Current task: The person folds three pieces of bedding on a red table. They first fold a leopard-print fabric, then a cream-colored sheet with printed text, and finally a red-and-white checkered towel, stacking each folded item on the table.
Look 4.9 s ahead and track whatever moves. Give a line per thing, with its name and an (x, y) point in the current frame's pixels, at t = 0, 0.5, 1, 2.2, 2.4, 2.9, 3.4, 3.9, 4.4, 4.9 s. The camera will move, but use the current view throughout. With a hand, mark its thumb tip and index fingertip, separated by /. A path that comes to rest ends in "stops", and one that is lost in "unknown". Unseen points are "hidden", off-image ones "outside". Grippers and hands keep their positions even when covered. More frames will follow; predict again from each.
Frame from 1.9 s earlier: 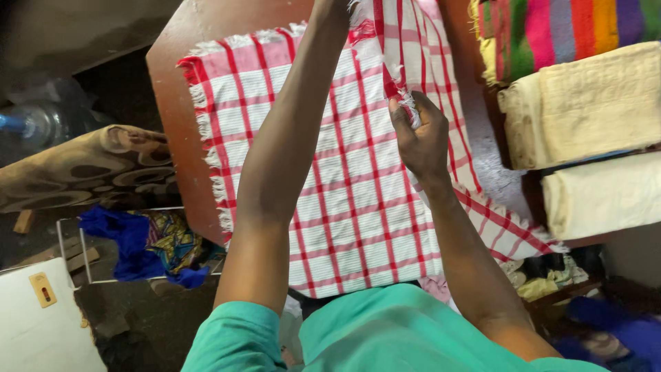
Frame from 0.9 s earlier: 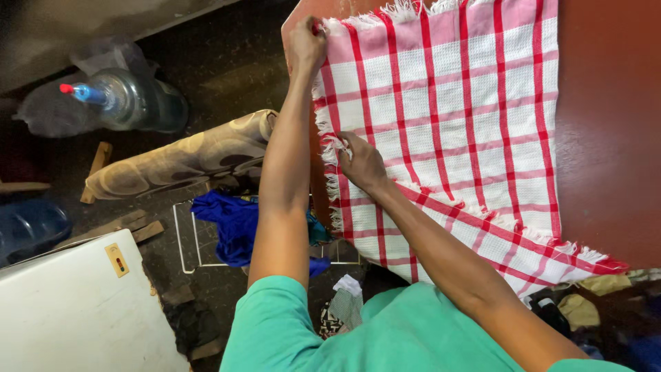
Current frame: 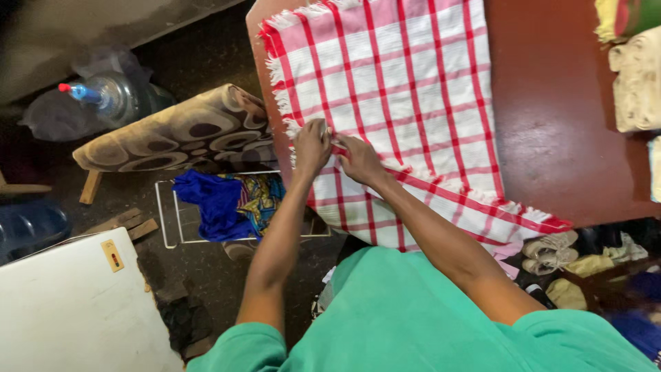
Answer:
red-and-white checkered towel: (393, 119) (389, 118) (390, 108) (427, 107) (431, 124) (447, 161) (435, 137) (425, 154) stops
left hand: (327, 130)/(322, 118) (396, 119)/(386, 93) (434, 74)/(427, 44) (454, 117)/(466, 107) (447, 122)/(456, 118) (366, 190)/(372, 183) (365, 207)/(358, 207) (344, 206)/(339, 204) (346, 215)/(340, 218) (349, 231)/(343, 233)
right hand: (341, 155)/(340, 140) (429, 177)/(447, 154) (448, 160)/(466, 139) (511, 152)/(522, 138) (512, 168)/(520, 152) (405, 241)/(406, 227) (376, 238)/(373, 227) (525, 183)/(532, 182) (527, 190)/(530, 186) (530, 194)/(541, 188)

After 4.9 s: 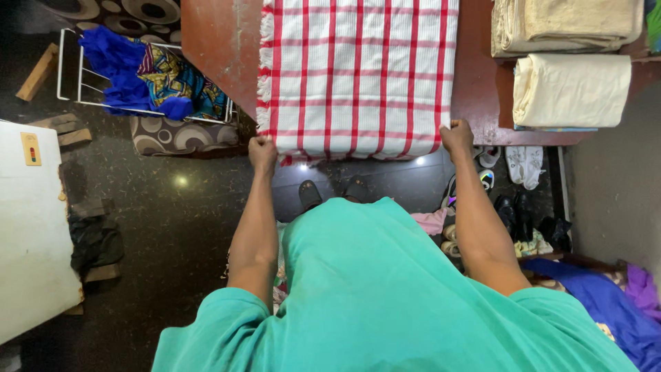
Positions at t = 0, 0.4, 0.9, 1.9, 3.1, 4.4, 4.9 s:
red-and-white checkered towel: (356, 72) (352, 68) (355, 49) (359, 17) (357, 3) outside outside
left hand: (270, 135)/(265, 138) (312, 129)/(303, 110) (331, 70)/(317, 47) outside outside outside unknown
right hand: (441, 126)/(451, 123) (396, 118)/(410, 95) (395, 78)/(401, 59) outside (456, 8)/(466, 10) outside outside

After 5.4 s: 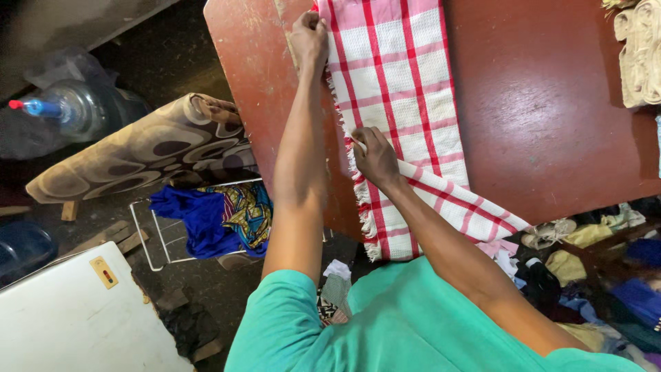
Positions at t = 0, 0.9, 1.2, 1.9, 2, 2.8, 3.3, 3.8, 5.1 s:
red-and-white checkered towel: (398, 124) (389, 147) (403, 157) (416, 190) (418, 187) (402, 166) (372, 163) (412, 160) (445, 166)
left hand: (321, 18)/(318, 16) (359, 152)/(360, 138) (381, 163)/(372, 145) (392, 180)/(389, 157) (392, 177)/(379, 164) (370, 214)/(367, 203) (323, 205)/(316, 196) (380, 217)/(372, 205) (415, 173)/(403, 172)
right hand: (355, 144)/(356, 133) (397, 178)/(396, 164) (461, 211)/(463, 201) (485, 253)/(487, 243) (477, 264)/(477, 253) (433, 199)/(447, 182) (417, 192)/(429, 188) (460, 188)/(463, 183) (492, 165)/(491, 160)

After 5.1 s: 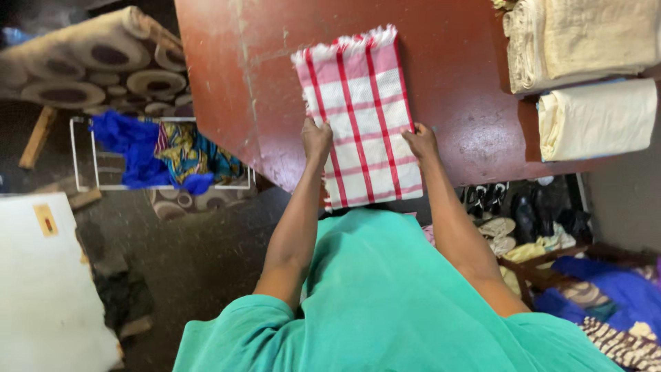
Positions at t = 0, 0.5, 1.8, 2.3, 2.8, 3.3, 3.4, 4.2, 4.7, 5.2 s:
red-and-white checkered towel: (359, 124) (361, 127) (359, 89) (364, 111) (366, 109) (355, 112) (355, 114) (356, 108) (350, 65) (359, 86)
left hand: (326, 121)/(317, 120) (320, 78)/(315, 86) (312, 51)/(314, 31) (316, 110)/(323, 103) (353, 78)/(347, 53) (316, 69)/(293, 48) (306, 69)/(284, 44) (311, 61)/(307, 51) outside (309, 36)/(302, 10)
right hand: (401, 131)/(403, 128) (385, 83)/(396, 84) (423, 29)/(417, 18) (423, 88)/(419, 77) (377, 51)/(383, 29) (378, 50)/(388, 29) (385, 52)/(395, 33) (388, 48)/(393, 44) outside (415, 14)/outside

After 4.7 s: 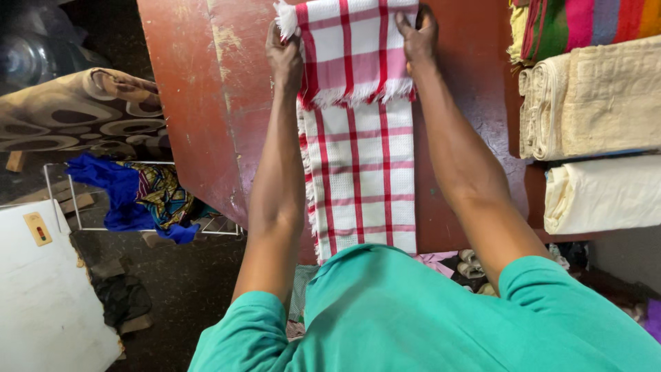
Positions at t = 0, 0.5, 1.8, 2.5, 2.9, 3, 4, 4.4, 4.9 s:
red-and-white checkered towel: (356, 124) (369, 167) (366, 181) (364, 180) (360, 122) (360, 117) (367, 161) (366, 157) (363, 154)
left hand: (298, 34)/(287, 16) (315, 113)/(307, 88) (353, 146)/(332, 120) (328, 129)/(321, 129) (314, 46)/(307, 35) (314, 36)/(308, 24) (324, 140)/(320, 120) (358, 115)/(345, 87) (320, 110)/(296, 104)
right hand: (397, 16)/(404, 8) (434, 94)/(442, 80) (390, 132)/(401, 107) (402, 121)/(405, 112) (403, 29)/(417, 12) (409, 16)/(421, 0) (425, 129)/(434, 112) (378, 102)/(395, 73) (407, 89)/(419, 85)

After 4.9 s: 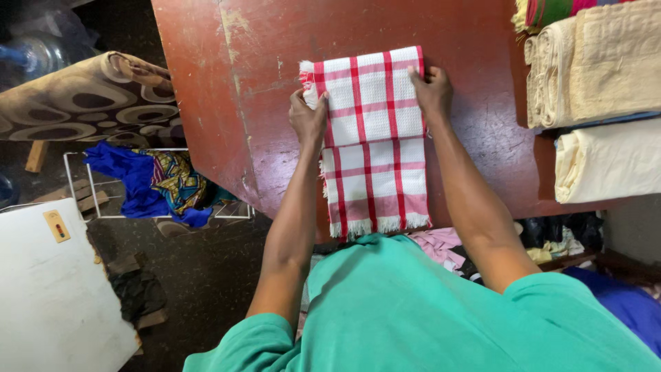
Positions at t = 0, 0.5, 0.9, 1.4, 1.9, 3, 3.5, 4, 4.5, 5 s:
red-and-white checkered towel: (369, 139) (358, 100) (362, 122) (364, 119) (359, 115) (454, 202) (611, 205) (632, 140) (641, 157) (643, 159)
left hand: (326, 95)/(303, 91) (315, 53)/(307, 45) (318, 138)/(301, 111) (342, 152)/(322, 130) (342, 130)/(320, 108) (421, 198)/(423, 182) (560, 213)/(560, 194) (606, 162)/(586, 144) (640, 152)/(633, 118) (628, 161)/(613, 128)
right hand: (411, 73)/(423, 69) (402, 32)/(413, 16) (422, 115)/(426, 93) (413, 123)/(429, 102) (385, 111)/(410, 84) (487, 229)/(491, 217) (660, 237)/outside outside outside outside

